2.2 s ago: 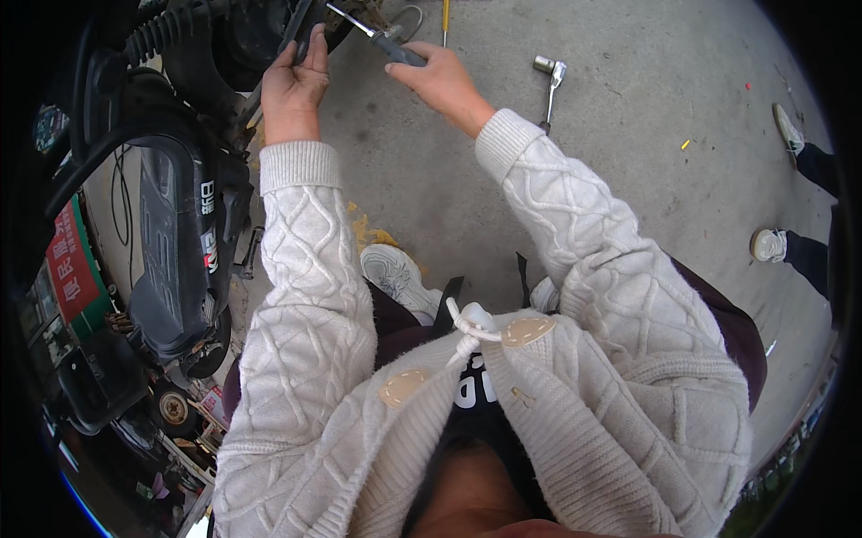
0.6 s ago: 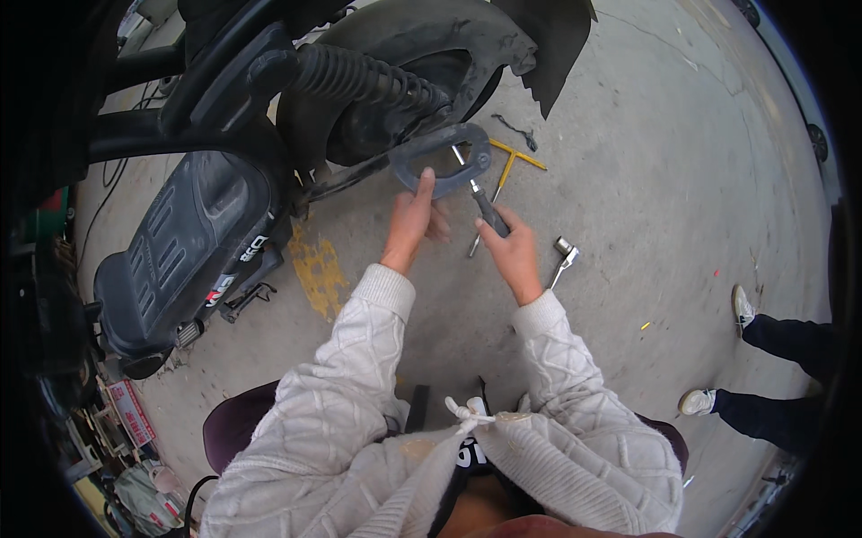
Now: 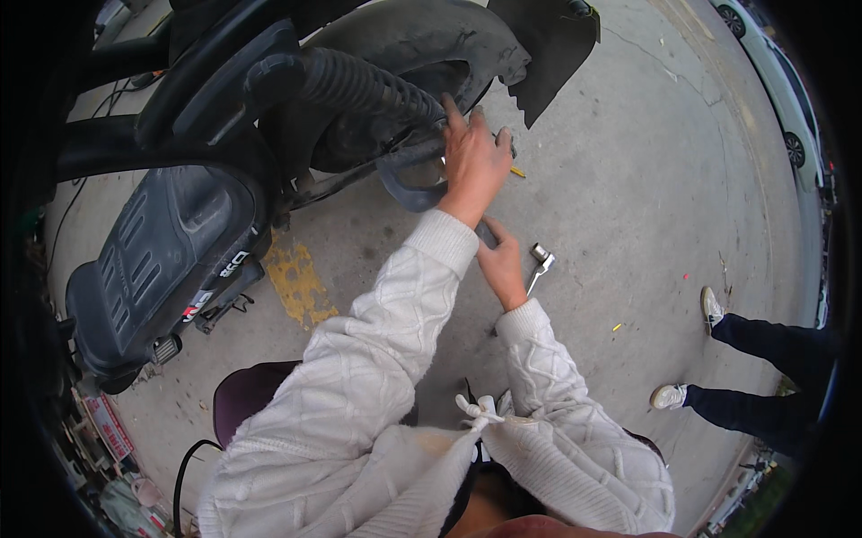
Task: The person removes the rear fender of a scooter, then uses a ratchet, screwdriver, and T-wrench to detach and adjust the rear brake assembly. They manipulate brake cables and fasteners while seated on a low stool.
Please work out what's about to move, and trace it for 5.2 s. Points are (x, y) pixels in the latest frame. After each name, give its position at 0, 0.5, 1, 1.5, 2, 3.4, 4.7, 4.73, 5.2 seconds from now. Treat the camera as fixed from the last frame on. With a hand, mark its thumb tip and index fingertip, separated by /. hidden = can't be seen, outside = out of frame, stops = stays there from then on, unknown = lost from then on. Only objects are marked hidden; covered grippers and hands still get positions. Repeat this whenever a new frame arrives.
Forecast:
dark-handled screwdriver: (478, 226) (461, 200) (471, 200) (470, 195) (482, 209) (473, 209) (490, 217) (490, 217) (480, 210)
left hand: (503, 134)/(478, 111) (512, 132)/(500, 122) (515, 128)/(507, 120) (516, 127)/(506, 120) (480, 207)/(480, 214) (471, 192)/(488, 176) (488, 197)/(496, 191) (489, 197)/(497, 191) (446, 178)/(456, 170)
right hand: (469, 233)/(476, 219) (465, 247)/(474, 230) (471, 248)/(482, 233) (481, 242)/(494, 220) (501, 216)/(482, 224) (478, 240)/(486, 210) (519, 233)/(490, 242) (520, 233)/(491, 242) (508, 236)/(477, 242)

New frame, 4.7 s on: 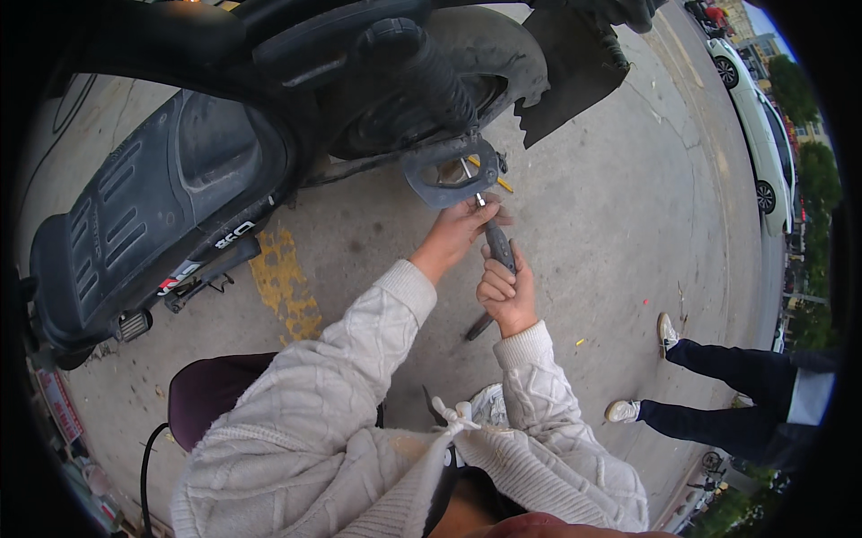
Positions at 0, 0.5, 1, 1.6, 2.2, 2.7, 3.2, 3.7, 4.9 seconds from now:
dark-handled screwdriver: (489, 225) (479, 217) (478, 218) (481, 219) (482, 240) (486, 260) (496, 255) (513, 244) (486, 205)
left hand: (493, 205)/(499, 202) (454, 182)/(462, 176) (454, 177)/(463, 178) (483, 200)/(488, 197) (527, 136)/(516, 118) (529, 131)/(534, 126) (536, 128)/(537, 128) (542, 150)/(535, 144) (477, 201)/(489, 204)
right hand: (514, 243)/(489, 248) (503, 245)/(472, 247) (488, 252)/(475, 239) (477, 254)/(494, 231) (471, 253)/(482, 235) (471, 261)/(485, 238) (483, 259)/(501, 229) (505, 243)/(497, 238) (510, 222)/(481, 226)

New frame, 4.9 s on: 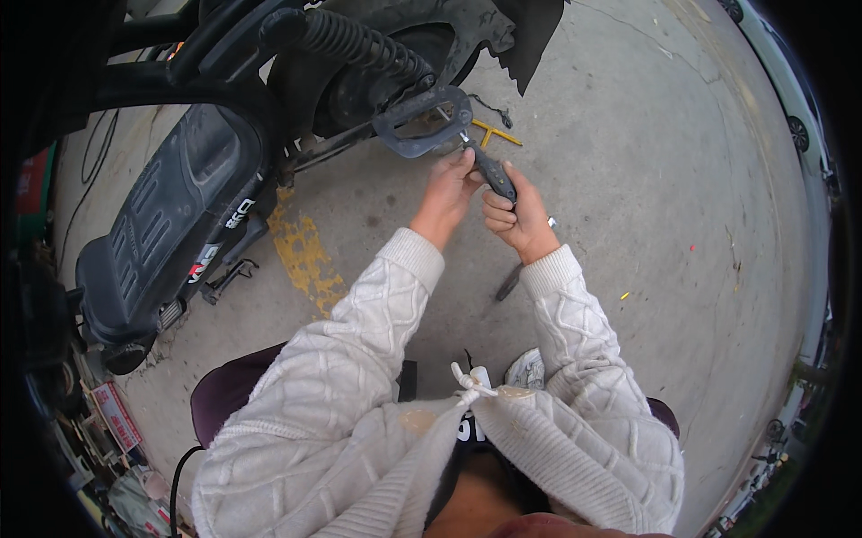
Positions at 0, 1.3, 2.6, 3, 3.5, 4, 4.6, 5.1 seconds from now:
dark-handled screwdriver: (475, 152) (467, 154) (471, 160) (467, 153) (467, 156) (455, 150) (461, 154) (462, 156)
left hand: (468, 151)/(483, 153) (465, 148)/(482, 146) (461, 138)/(479, 130) (456, 135)/(473, 131) (432, 129)/(447, 143) (410, 127)/(432, 141) (431, 139)/(442, 131) (423, 135)/(441, 130)
right hand: (503, 164)/(476, 175) (473, 190)/(484, 182) (473, 185)/(483, 189) (465, 169)/(471, 179) (468, 165)/(456, 181) (452, 183)/(465, 173) (467, 189)/(478, 156) (494, 176)/(459, 173)

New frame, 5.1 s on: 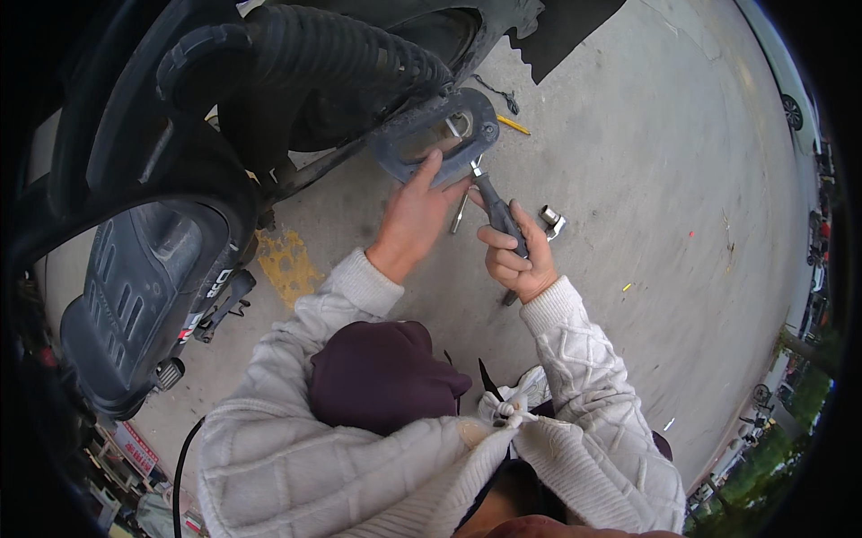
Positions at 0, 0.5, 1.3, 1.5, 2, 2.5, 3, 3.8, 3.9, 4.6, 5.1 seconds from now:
dark-handled screwdriver: (482, 180) (469, 172) (472, 171) (475, 168) (474, 168) (463, 159) (462, 160) (451, 199) stops
yellow T-handle wrench: (469, 186) (469, 186) (469, 186) (469, 186) (469, 186) (469, 186) (469, 186) (508, 195) (535, 205) (587, 294) (563, 274)
right hand: (517, 201)/(477, 197) (499, 209)/(477, 200) (504, 207)/(483, 221) (487, 215)/(499, 210) (517, 195)/(491, 222) (502, 203)/(497, 208) (495, 203)/(485, 203) (493, 276)/(503, 271) (520, 251)/(528, 244) (551, 272)/(528, 271) (527, 267)/(520, 245)

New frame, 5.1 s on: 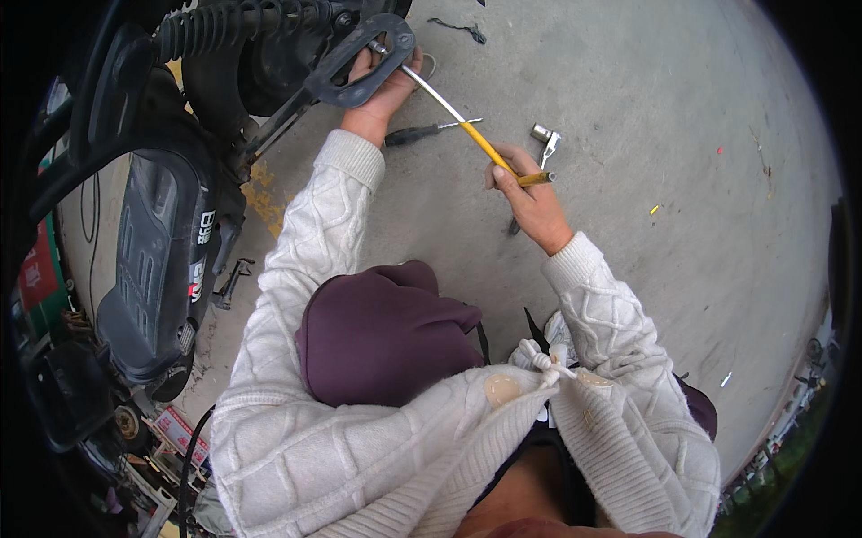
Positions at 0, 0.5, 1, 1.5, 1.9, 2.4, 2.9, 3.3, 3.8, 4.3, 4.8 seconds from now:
yellow T-handle wrench: (465, 125) (478, 113) (455, 126) (456, 123) (467, 130) (469, 124) (459, 121) (456, 119) (454, 125) (465, 123) (525, 127)
left hand: (363, 44)/(378, 32) (359, 44)/(373, 35) (468, 132)/(486, 139) (478, 129)/(491, 137) (482, 118)/(494, 132) (474, 111)/(490, 127) (473, 113)/(489, 130) (470, 108)/(489, 127) (537, 169)/(528, 159) (540, 156)/(500, 166) (472, 100)/(448, 127)
right hand: (495, 170)/(488, 152) (515, 156)/(502, 123) (504, 147)/(478, 154) (496, 191)/(513, 160) (540, 158)/(515, 179) (549, 153)/(512, 167) (516, 197)/(520, 162) (531, 165)/(512, 174) (502, 146)/(489, 152) (489, 150)/(496, 168) (474, 154)/(470, 161)

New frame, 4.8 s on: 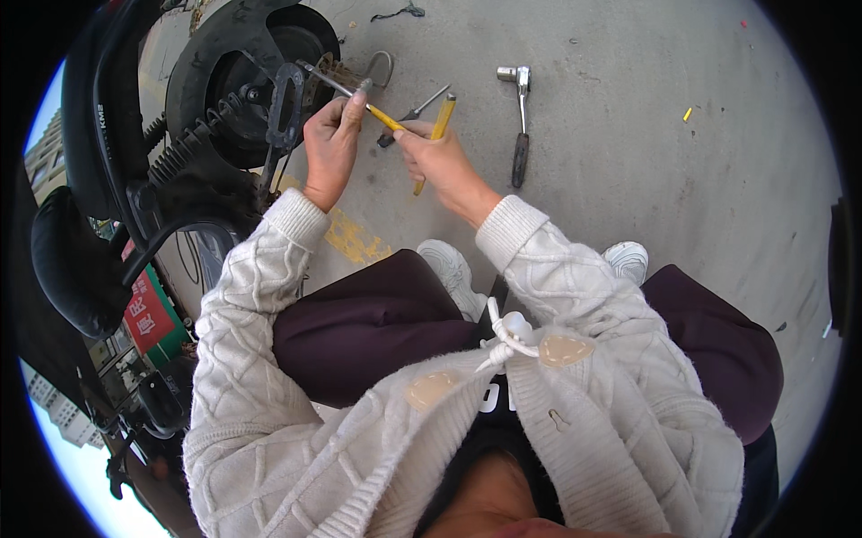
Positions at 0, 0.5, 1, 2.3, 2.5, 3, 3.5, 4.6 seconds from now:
yellow T-handle wrench: (370, 109) (363, 126) (363, 127) (366, 132) (369, 134) (369, 128) (362, 127) (372, 122)
left hand: (366, 96)/(368, 124) (347, 107)/(360, 111) (347, 107)/(362, 112) (463, 133)/(444, 138) (380, 123)/(369, 135) (398, 190)/(405, 212) (351, 145)/(374, 159) (363, 123)/(372, 132)
right hand: (400, 136)/(399, 143) (395, 152)/(400, 145) (404, 152)/(395, 136) (402, 144)/(405, 154) (402, 136)/(393, 145) (451, 116)/(458, 102) (393, 134)/(381, 155) (411, 120)/(384, 139)

